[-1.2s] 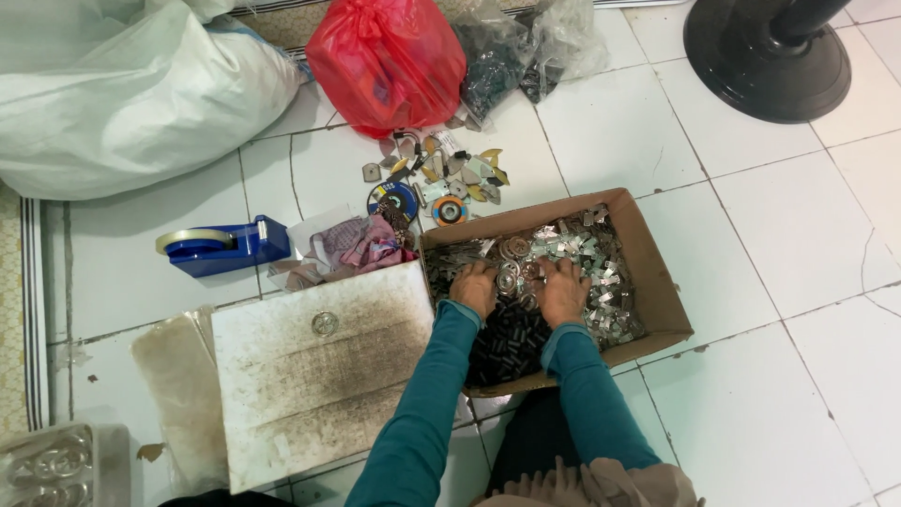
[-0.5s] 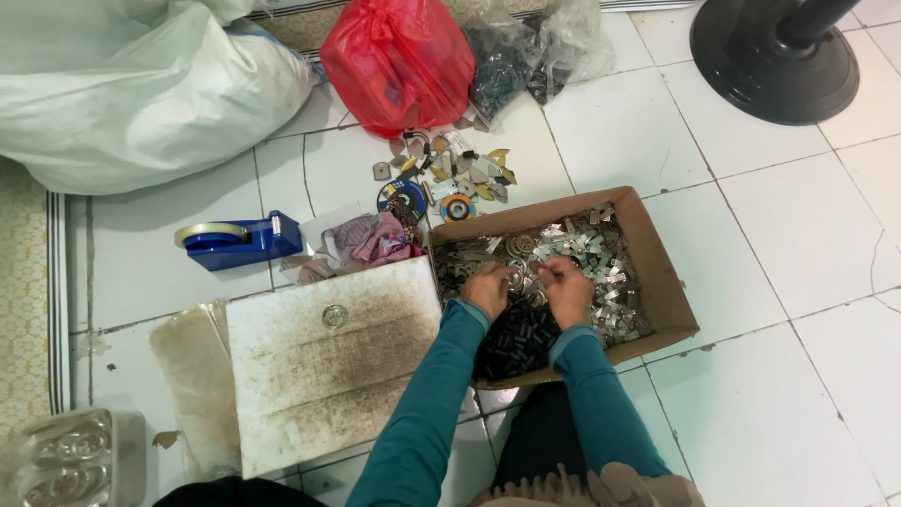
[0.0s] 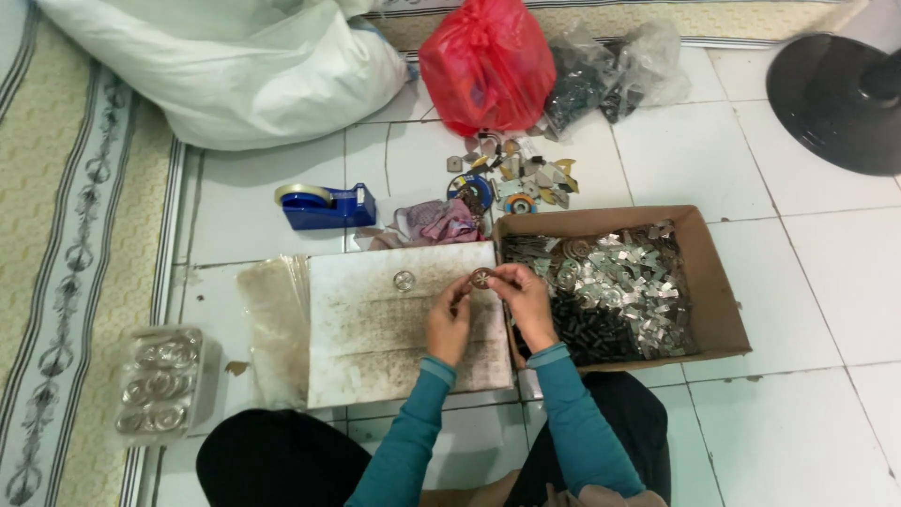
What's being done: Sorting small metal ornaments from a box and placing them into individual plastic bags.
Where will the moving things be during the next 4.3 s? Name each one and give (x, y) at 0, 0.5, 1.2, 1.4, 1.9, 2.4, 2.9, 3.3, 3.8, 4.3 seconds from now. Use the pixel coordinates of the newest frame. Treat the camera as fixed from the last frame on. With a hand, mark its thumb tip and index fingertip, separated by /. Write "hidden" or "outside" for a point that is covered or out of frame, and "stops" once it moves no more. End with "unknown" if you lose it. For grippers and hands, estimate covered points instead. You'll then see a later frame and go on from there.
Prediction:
round metal ornament: (481, 277) (398, 294) stops
round metal ornament: hidden hidden hidden (570, 277) (567, 274) (570, 269) (564, 267) (468, 284) (395, 317) (396, 321)
left hand: (466, 300)/(467, 279) (392, 320)/(388, 303) (557, 287)/(565, 274) (548, 292)/(550, 280) (549, 279)/(551, 271) (555, 272)/(553, 272) (550, 266)/(551, 265) (463, 290)/(460, 288) (398, 319)/(385, 323) (475, 287)/(472, 280)
right hand: (486, 282)/(492, 272) (402, 293)/(409, 285) (577, 267)/(584, 265) (561, 283)/(571, 270) (568, 277)/(575, 271) (579, 264)/(582, 261) (569, 262)/(575, 260) (477, 282)/(484, 279) (409, 312)/(419, 313) (493, 276)/(496, 273)

